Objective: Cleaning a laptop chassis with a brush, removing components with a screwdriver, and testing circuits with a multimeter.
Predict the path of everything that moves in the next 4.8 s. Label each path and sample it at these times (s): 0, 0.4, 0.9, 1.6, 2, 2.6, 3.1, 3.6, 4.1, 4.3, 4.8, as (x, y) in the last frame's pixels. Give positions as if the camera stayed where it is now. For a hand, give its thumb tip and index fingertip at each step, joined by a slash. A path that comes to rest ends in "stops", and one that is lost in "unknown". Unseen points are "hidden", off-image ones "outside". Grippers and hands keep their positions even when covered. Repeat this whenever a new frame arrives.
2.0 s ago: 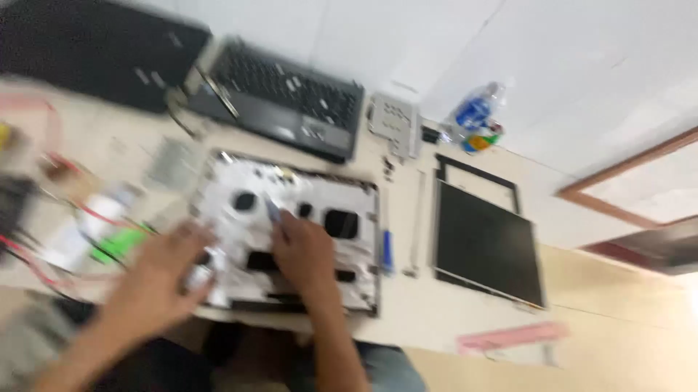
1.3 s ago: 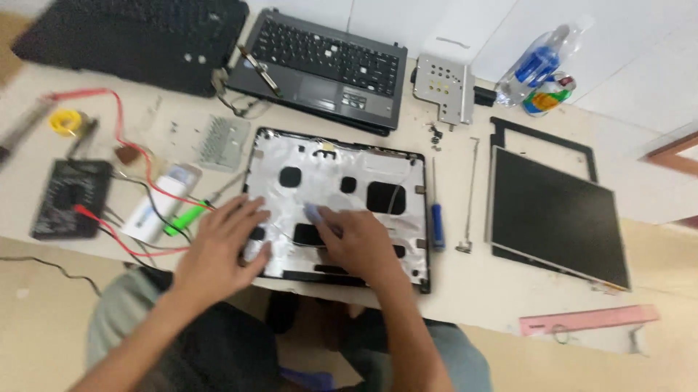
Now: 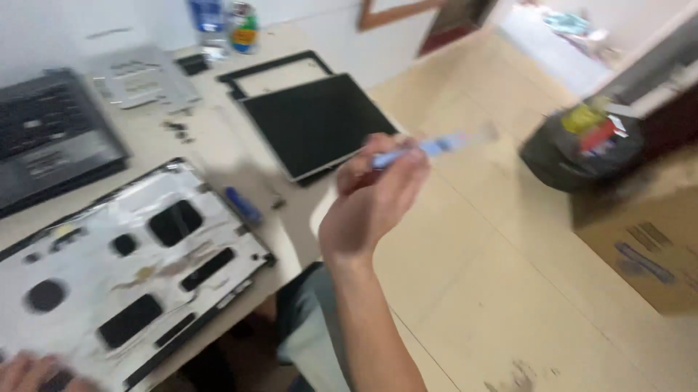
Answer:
light blue cleaning brush: (425, 149) (184, 235) (181, 263) (189, 275) (199, 277) (203, 274) (215, 286) (215, 249) (172, 288) (151, 283) (173, 253)
foil-lined laptop lid chassis: (122, 278) (170, 280) (164, 274) (170, 271) (170, 269) (169, 269) (166, 273) (167, 285) (173, 276) (170, 275) (163, 272)
left hand: (77, 371)/(67, 358) (122, 369)/(90, 344) (117, 367)/(86, 345) (108, 371)/(86, 348) (108, 374)/(85, 349) (104, 376)/(83, 351) (102, 376)/(80, 353) (116, 379)/(93, 357) (116, 373)/(98, 356) (114, 369)/(97, 355) (107, 367)/(93, 350)
right hand: (405, 146)/(389, 131) (190, 237)/(189, 226) (187, 275)/(201, 275) (191, 285)/(194, 281) (209, 285)/(207, 277) (213, 281)/(208, 265) (219, 294)/(229, 291) (209, 263)/(214, 250) (162, 295)/(170, 291) (141, 286)/(151, 284) (161, 266)/(166, 266)

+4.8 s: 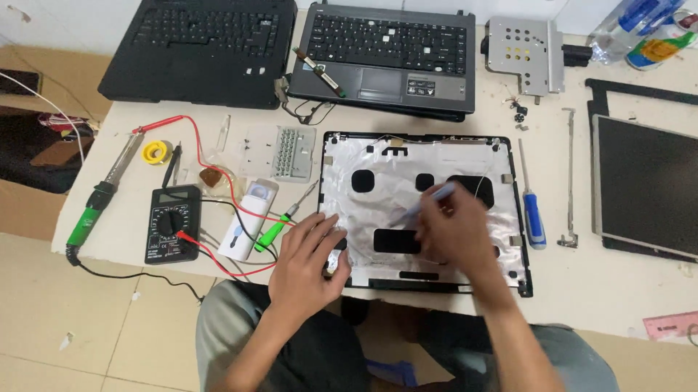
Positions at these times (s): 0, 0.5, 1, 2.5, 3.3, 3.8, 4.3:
light blue cleaning brush: (432, 199) (429, 209) (412, 241) (425, 287) (442, 297) (530, 299) (528, 292)
left hand: (344, 250)/(345, 231) (341, 250)/(345, 232) (330, 256)/(339, 230) (318, 239)/(325, 226) (327, 243)/(327, 229) (322, 233)/(328, 224) (319, 230)/(328, 226)
right hand: (420, 204)/(416, 204) (412, 216)/(411, 209) (397, 248)/(395, 238) (408, 287)/(408, 283) (447, 300)/(446, 302) (517, 290)/(517, 289) (527, 286)/(526, 286)

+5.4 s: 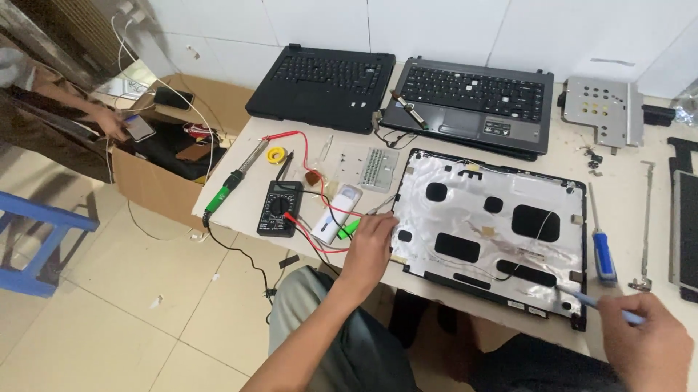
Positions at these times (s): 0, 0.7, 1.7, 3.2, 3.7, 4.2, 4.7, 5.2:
light blue cleaning brush: (598, 303) (601, 304) (625, 318) (534, 194) (495, 250) (461, 277) (429, 280) (387, 266)
left hand: (390, 237)/(397, 220) (392, 236)/(397, 220) (384, 232)/(391, 217) (391, 230)/(398, 218) (400, 243)/(413, 230) (432, 273)/(440, 265) (396, 269)/(404, 269) (389, 273)/(397, 269)
right hand: (616, 305)/(619, 322) (607, 304)/(610, 323) (603, 310)/(607, 313) (545, 196)/(540, 201) (528, 249)/(518, 266) (496, 276)/(490, 294) (459, 294)/(449, 296) (412, 301)/(406, 287)

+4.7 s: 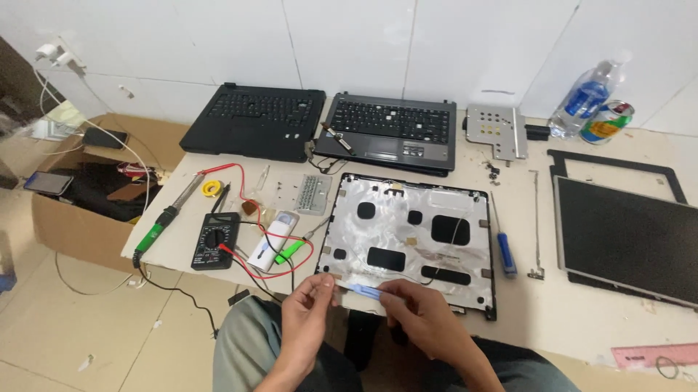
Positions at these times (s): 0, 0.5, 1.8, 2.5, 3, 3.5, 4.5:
light blue cleaning brush: (364, 291) (324, 282) (266, 181) stops
narrow circuit board strip: (338, 138) (338, 138) (338, 138) (338, 138) (338, 138) (351, 176) (384, 278)
left hand: (330, 284)/(339, 283) (325, 288)/(333, 284) (268, 221)/(271, 209) (354, 289)/(357, 275) (340, 190)/(348, 177) (346, 151)/(353, 145) (355, 275)/(357, 268)
right hand: (386, 298)/(380, 302) (345, 311)/(340, 299) (527, 260)/(529, 259) (525, 266)/(529, 270) (510, 245)/(512, 250) (503, 232)/(500, 233) (415, 284)/(413, 284)

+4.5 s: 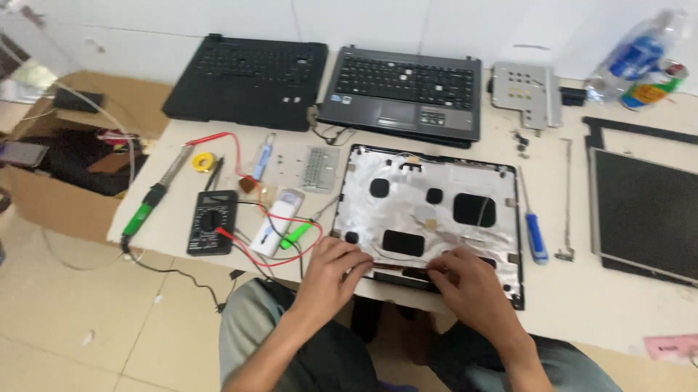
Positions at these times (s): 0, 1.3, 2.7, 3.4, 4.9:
black multimeter with leads: (213, 222) (206, 244) (357, 279) (374, 239) (364, 235)
blue-handled screwdriver: (533, 229) (533, 229) (533, 229) (568, 211) (378, 211)
left hand: (368, 266)/(370, 259) (205, 236)/(207, 252) (363, 293)/(345, 254) (391, 273)/(364, 212) (365, 249)/(367, 242)
right hand: (432, 275)/(429, 273) (427, 276)/(421, 263) (375, 284)/(369, 276) (553, 225)/(571, 226) (366, 192)/(384, 172)

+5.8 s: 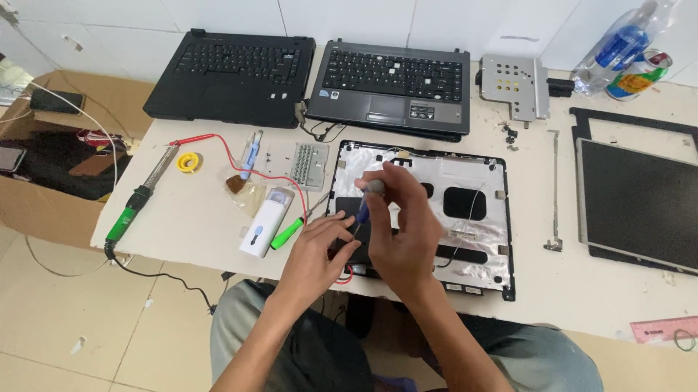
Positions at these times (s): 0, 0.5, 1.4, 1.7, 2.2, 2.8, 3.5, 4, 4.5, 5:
blue-handled screwdriver: (365, 208) (355, 201) (369, 197) (371, 205) (367, 206) (380, 201) (366, 206) (367, 201) (367, 200) (387, 189)
right hand: (370, 190)/(368, 175) (346, 210)/(358, 179) (356, 197)/(357, 168) (350, 202)/(357, 173) (369, 197)/(358, 164) (360, 198)/(376, 165) (354, 206)/(354, 172) (350, 201)/(349, 170) (348, 211)/(351, 166) (372, 196)/(389, 148)

